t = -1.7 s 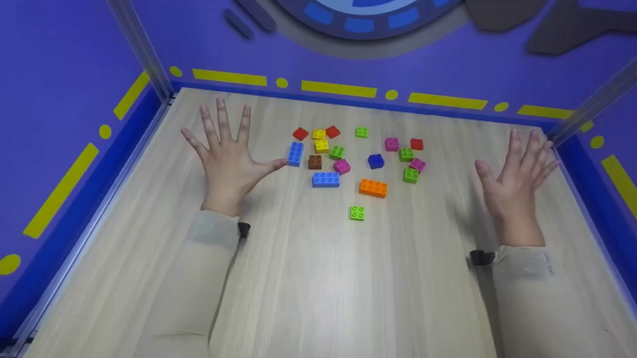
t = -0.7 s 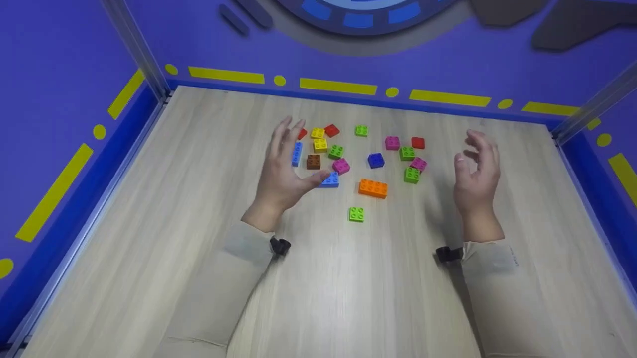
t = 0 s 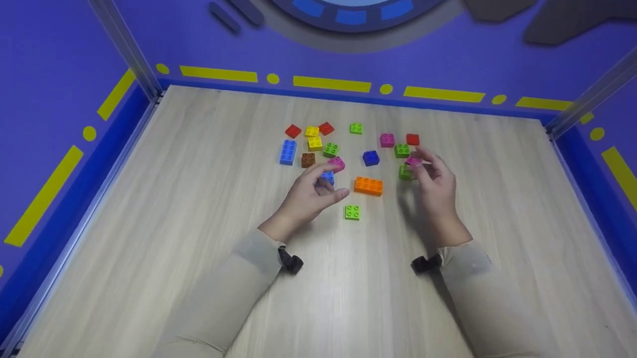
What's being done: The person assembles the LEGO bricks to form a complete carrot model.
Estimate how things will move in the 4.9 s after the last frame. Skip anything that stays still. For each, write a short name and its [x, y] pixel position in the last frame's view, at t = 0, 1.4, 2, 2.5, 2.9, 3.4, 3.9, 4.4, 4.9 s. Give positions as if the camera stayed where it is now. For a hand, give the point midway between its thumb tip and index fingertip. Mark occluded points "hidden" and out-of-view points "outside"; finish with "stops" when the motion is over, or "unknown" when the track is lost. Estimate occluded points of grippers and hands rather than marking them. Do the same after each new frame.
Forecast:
orange 2x4 brick: [368, 186] [368, 185] [368, 186] [364, 188] [359, 197] [357, 205] stops
left hand: [349, 182] [352, 215] stops
right hand: [419, 160] [383, 192] [383, 195] [379, 197] [375, 203] [371, 211] stops

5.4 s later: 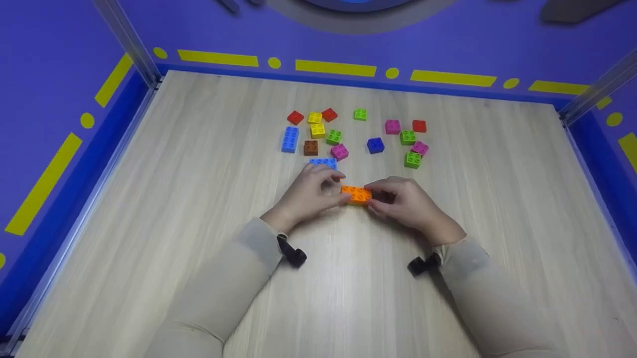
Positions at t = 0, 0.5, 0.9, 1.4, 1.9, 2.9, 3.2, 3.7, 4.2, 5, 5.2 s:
light blue 2x4 brick: [322, 163] [323, 166] [322, 166] [326, 167] [336, 172] [342, 187] stops
left hand: [350, 190] [326, 168] [324, 170] [328, 170] [335, 176] [348, 192] stops

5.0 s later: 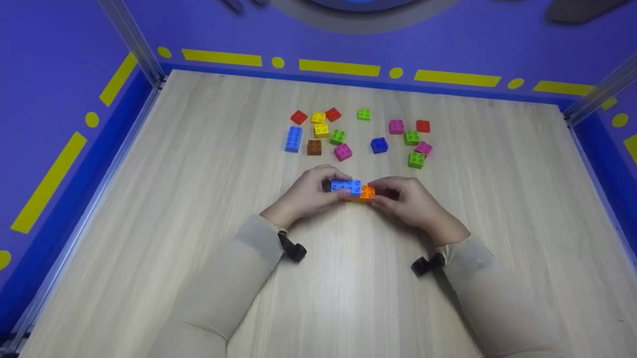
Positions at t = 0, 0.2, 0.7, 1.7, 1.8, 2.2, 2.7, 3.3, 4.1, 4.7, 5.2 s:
light blue 2x4 brick: [294, 138] [294, 138] [294, 138] [292, 139] [292, 139] [292, 142] [304, 122] [358, 153] [377, 180] [377, 187] [377, 188]
right hand: [372, 197] [372, 197] [362, 167] [298, 134] [298, 135] [297, 141] [308, 127] [362, 158] [379, 187] [379, 193] [373, 194]

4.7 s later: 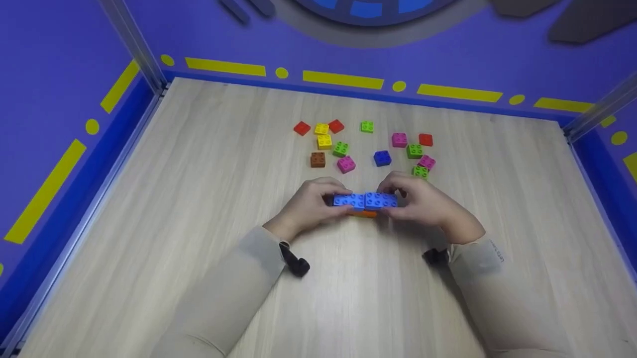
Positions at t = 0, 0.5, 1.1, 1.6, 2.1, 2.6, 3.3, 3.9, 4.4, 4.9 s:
brown 2x2 brick: [317, 159] [317, 159] [317, 159] [317, 159] [317, 159] [320, 161] [324, 164] [335, 173] [343, 183] [343, 186]
left hand: [356, 205] [356, 205] [356, 205] [351, 186] [325, 152] [325, 162] [330, 169] [341, 175] [348, 187] [348, 191]

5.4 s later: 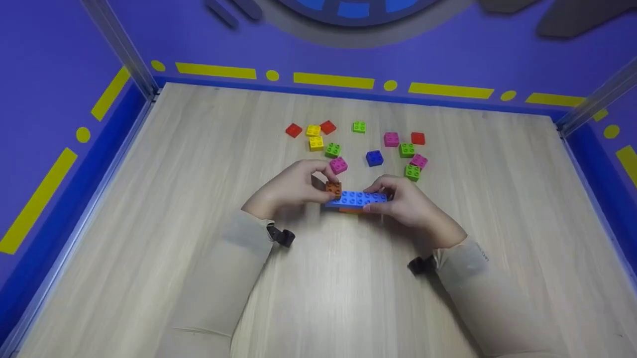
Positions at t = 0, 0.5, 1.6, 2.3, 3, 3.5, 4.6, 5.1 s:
lime green 2x2 brick: [412, 172] [412, 172] [412, 172] [412, 172] [410, 175] [403, 176] [382, 195] [381, 196]
right hand: [367, 205] [366, 205] [371, 195] [420, 174] [416, 181] [407, 182] [384, 203] [381, 203]

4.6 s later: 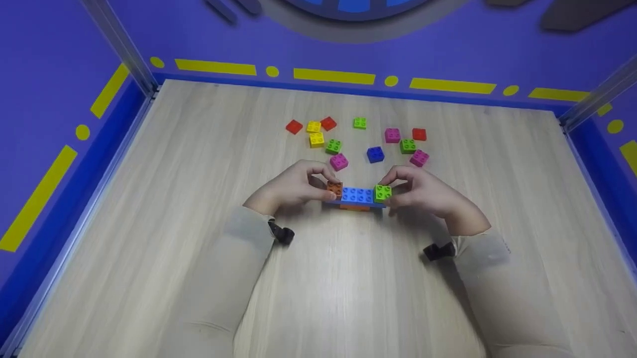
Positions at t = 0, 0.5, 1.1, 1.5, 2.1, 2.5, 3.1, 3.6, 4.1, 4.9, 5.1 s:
pink 2x2 brick: [338, 161] [338, 161] [338, 161] [338, 161] [338, 161] [338, 161] [340, 162] [334, 164] [342, 158] [357, 182] [357, 186]
left hand: [340, 195] [340, 195] [340, 195] [340, 195] [343, 193] [342, 179] [342, 168] [337, 170] [343, 165] [361, 185] [360, 189]

